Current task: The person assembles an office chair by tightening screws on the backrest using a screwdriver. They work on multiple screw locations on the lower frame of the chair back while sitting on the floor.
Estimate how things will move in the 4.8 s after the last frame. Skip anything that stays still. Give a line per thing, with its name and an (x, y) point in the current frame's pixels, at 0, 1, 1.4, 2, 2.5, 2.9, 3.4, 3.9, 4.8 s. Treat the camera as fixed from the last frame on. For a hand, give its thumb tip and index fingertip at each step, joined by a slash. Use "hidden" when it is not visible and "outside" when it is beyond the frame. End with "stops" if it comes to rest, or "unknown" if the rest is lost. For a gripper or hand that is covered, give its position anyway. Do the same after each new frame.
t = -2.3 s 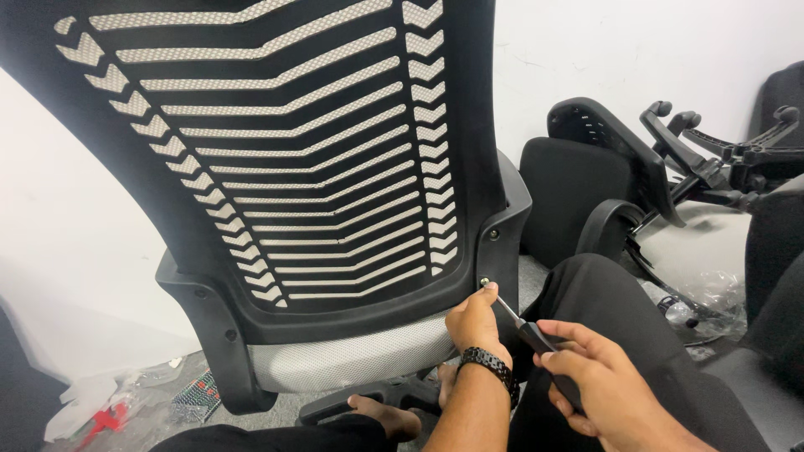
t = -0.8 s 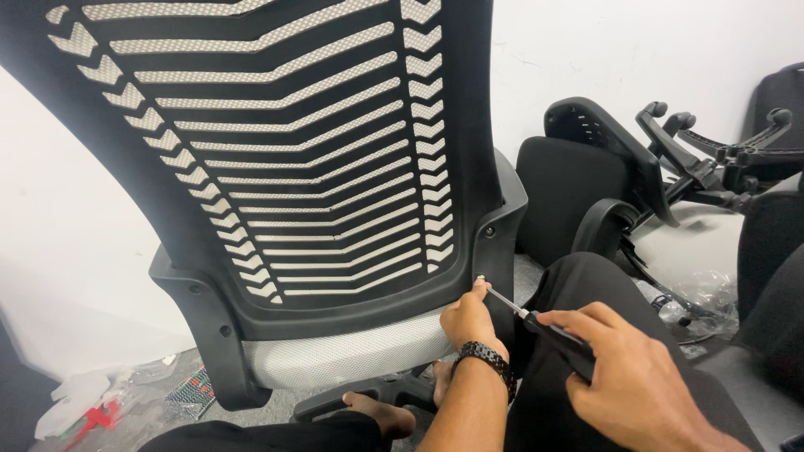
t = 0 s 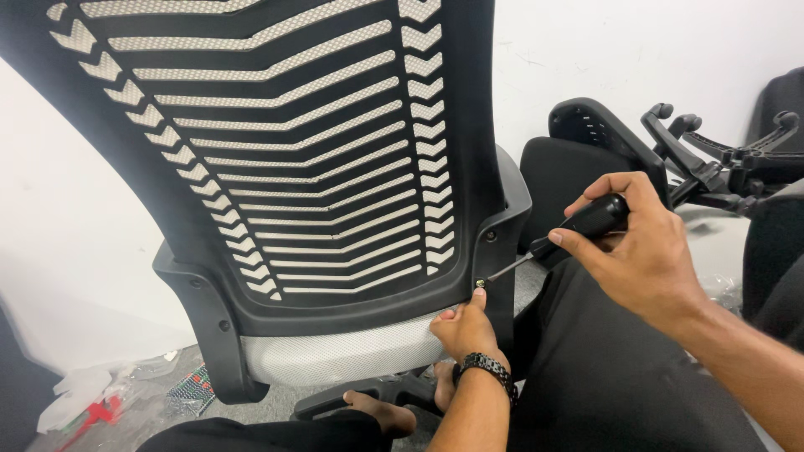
black-handled screwdriver: (560, 239) (545, 215) (542, 212) (546, 222) (545, 231) (549, 235) (497, 249) (344, 329) (203, 448)
small brass-coloured screw: (480, 284) (479, 284) (478, 285) (478, 287) (456, 293) (437, 299) (408, 306) (308, 445) outside
left hand: (479, 294)/(457, 308) (479, 292)/(458, 307) (478, 294)/(457, 308) (477, 294)/(460, 292) (473, 286)/(473, 285) (473, 294)/(473, 293) (418, 312)/(407, 311) (255, 414)/(249, 393) outside
right hand: (559, 233)/(591, 200) (548, 192)/(566, 165) (544, 192)/(563, 163) (551, 200)/(571, 174) (556, 208)/(570, 192) (560, 211)/(574, 197) (515, 227)/(521, 219) (350, 313)/(352, 311) outside/(218, 436)

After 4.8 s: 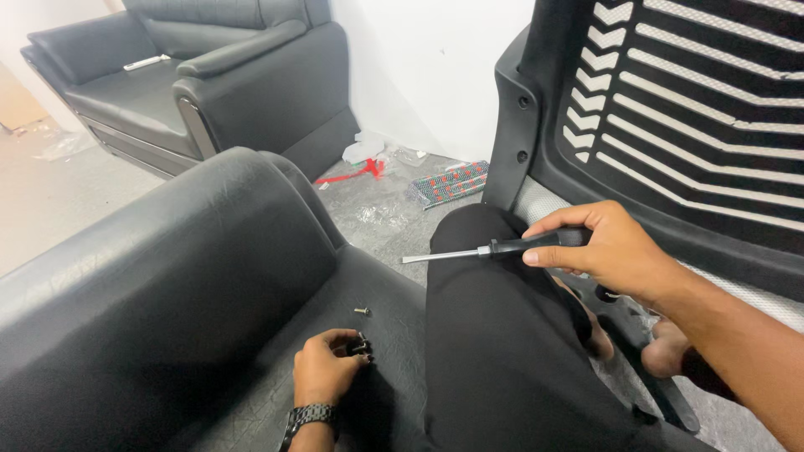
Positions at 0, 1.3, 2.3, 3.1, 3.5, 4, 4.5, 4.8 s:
black-handled screwdriver: (513, 246) outside outside outside outside outside outside outside
left hand: (362, 360)/(352, 339) outside outside outside outside outside outside outside
right hand: (527, 259)/(525, 246) outside outside outside outside outside outside outside

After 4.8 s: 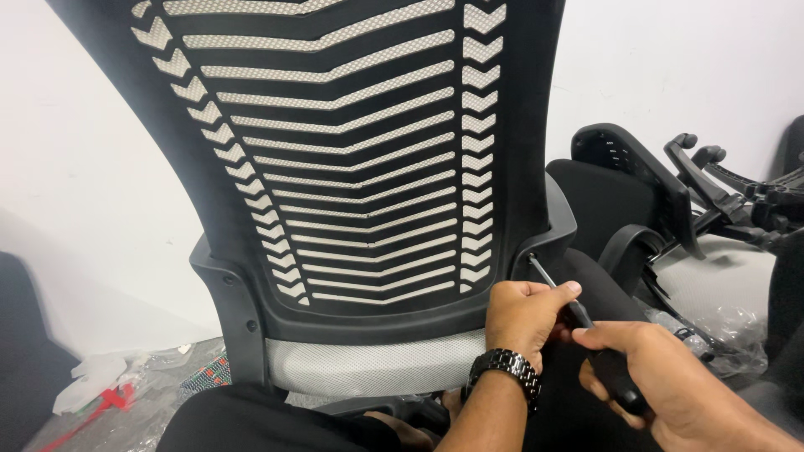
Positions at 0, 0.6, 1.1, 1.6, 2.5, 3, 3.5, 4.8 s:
left hand: (574, 285)/(567, 303) (571, 281)/(563, 301) (571, 276)/(558, 296) (568, 285)/(572, 293) (564, 279)/(573, 285) (565, 283)/(568, 295) (565, 280)/(561, 297) (556, 276)/(564, 284)
right hand: (586, 330)/(582, 362) (601, 316)/(578, 334) (594, 314)/(571, 332) (586, 338)/(592, 362) (600, 337)/(614, 345) (591, 326)/(575, 349) (601, 330)/(569, 340) (574, 328)/(591, 356)

